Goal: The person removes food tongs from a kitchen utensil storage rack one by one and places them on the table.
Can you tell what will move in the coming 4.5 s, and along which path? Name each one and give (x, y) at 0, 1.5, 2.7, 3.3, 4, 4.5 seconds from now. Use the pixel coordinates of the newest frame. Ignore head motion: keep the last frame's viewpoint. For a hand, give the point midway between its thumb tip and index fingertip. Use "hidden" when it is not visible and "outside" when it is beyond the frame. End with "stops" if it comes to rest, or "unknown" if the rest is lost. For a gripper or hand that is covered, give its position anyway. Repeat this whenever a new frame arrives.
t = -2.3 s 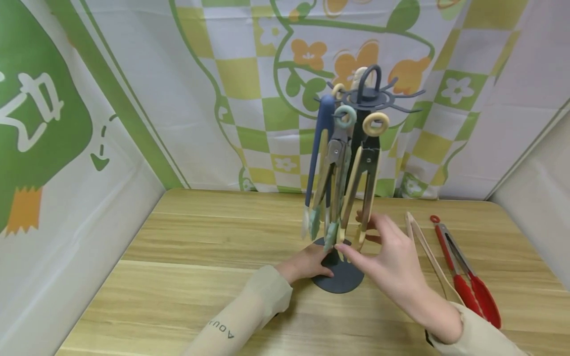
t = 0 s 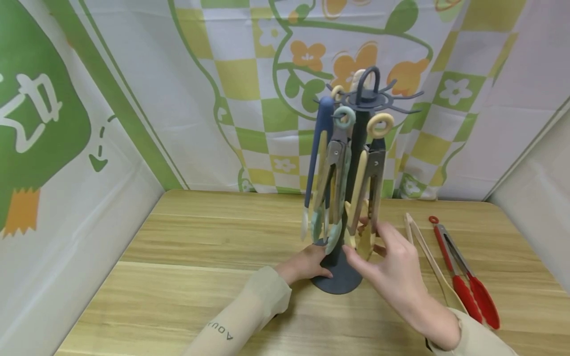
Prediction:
yellow and steel tongs: (369, 190) (400, 200) (438, 194) (462, 192) (482, 184) (493, 181)
right hand: (344, 237) (373, 240) (398, 237) (408, 236) (429, 227) (442, 221)

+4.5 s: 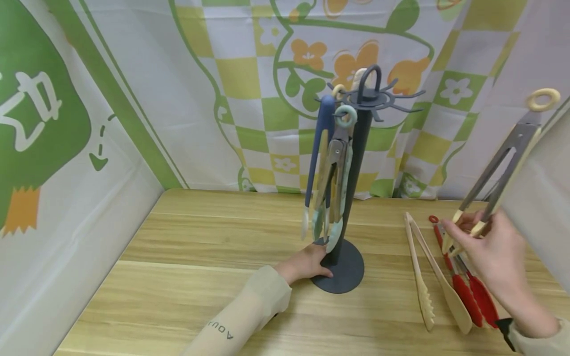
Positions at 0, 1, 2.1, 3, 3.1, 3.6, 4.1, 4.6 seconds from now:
yellow and steel tongs: (494, 181) (508, 178) (527, 176) (527, 179) (528, 181) (525, 196) (517, 214) (515, 223)
right hand: (443, 221) (456, 208) (462, 212) (496, 211) (496, 212) (509, 222) (507, 235) (508, 244)

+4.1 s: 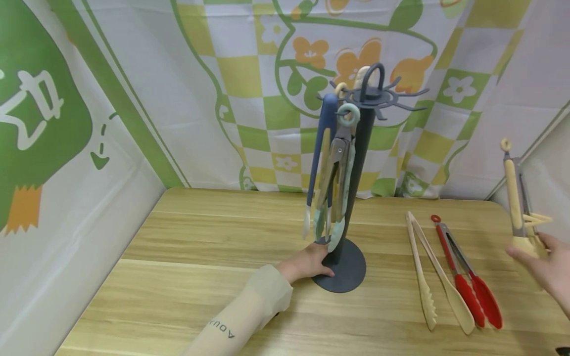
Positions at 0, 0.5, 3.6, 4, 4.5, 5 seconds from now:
yellow and steel tongs: (521, 214) (519, 223) (490, 268) stops
right hand: (510, 234) (511, 244) (260, 289) (260, 288) unknown

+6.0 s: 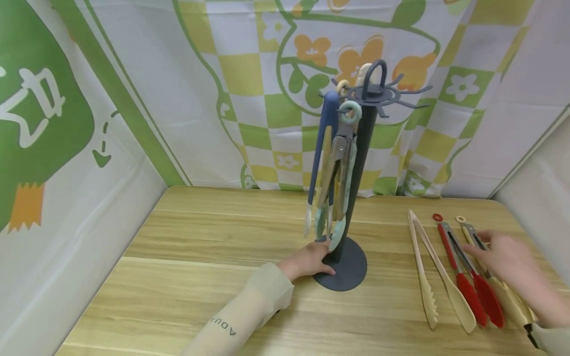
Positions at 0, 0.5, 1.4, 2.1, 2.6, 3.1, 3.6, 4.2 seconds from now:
left hand: (326, 257) (326, 258) (329, 260) (326, 260) (322, 252) (311, 242) (293, 220) (292, 202)
right hand: (456, 237) (423, 234) (365, 240) (341, 249) (332, 253) (333, 257) (332, 260) (328, 256)

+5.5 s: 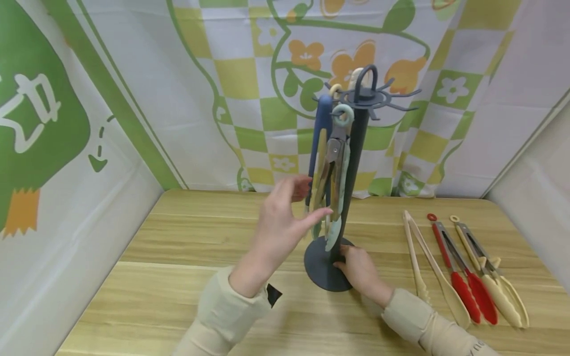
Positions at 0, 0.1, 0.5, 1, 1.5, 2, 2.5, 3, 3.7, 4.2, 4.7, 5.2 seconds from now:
mint green and steel tongs: (330, 178) (330, 178) (330, 178) (331, 179) (331, 180) (328, 189) (325, 192) (322, 191) (287, 190) (269, 203) (261, 215) (256, 228)
left hand: (314, 195) (317, 197) (327, 201) (329, 199) (326, 201) (322, 210) (319, 213) (317, 213) (287, 211) (267, 215) (257, 223) (252, 233)

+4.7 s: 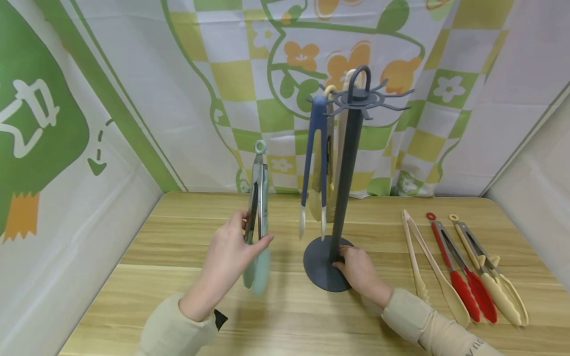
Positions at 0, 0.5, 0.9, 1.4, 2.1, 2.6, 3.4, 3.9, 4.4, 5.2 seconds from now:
mint green and steel tongs: (257, 216) (252, 229) (250, 242) (248, 251) (250, 257) (254, 260) (254, 263) (253, 274) stops
left hand: (255, 224) (251, 234) (249, 246) (246, 253) (251, 263) (253, 264) (256, 266) (258, 261) (276, 226) (300, 216)

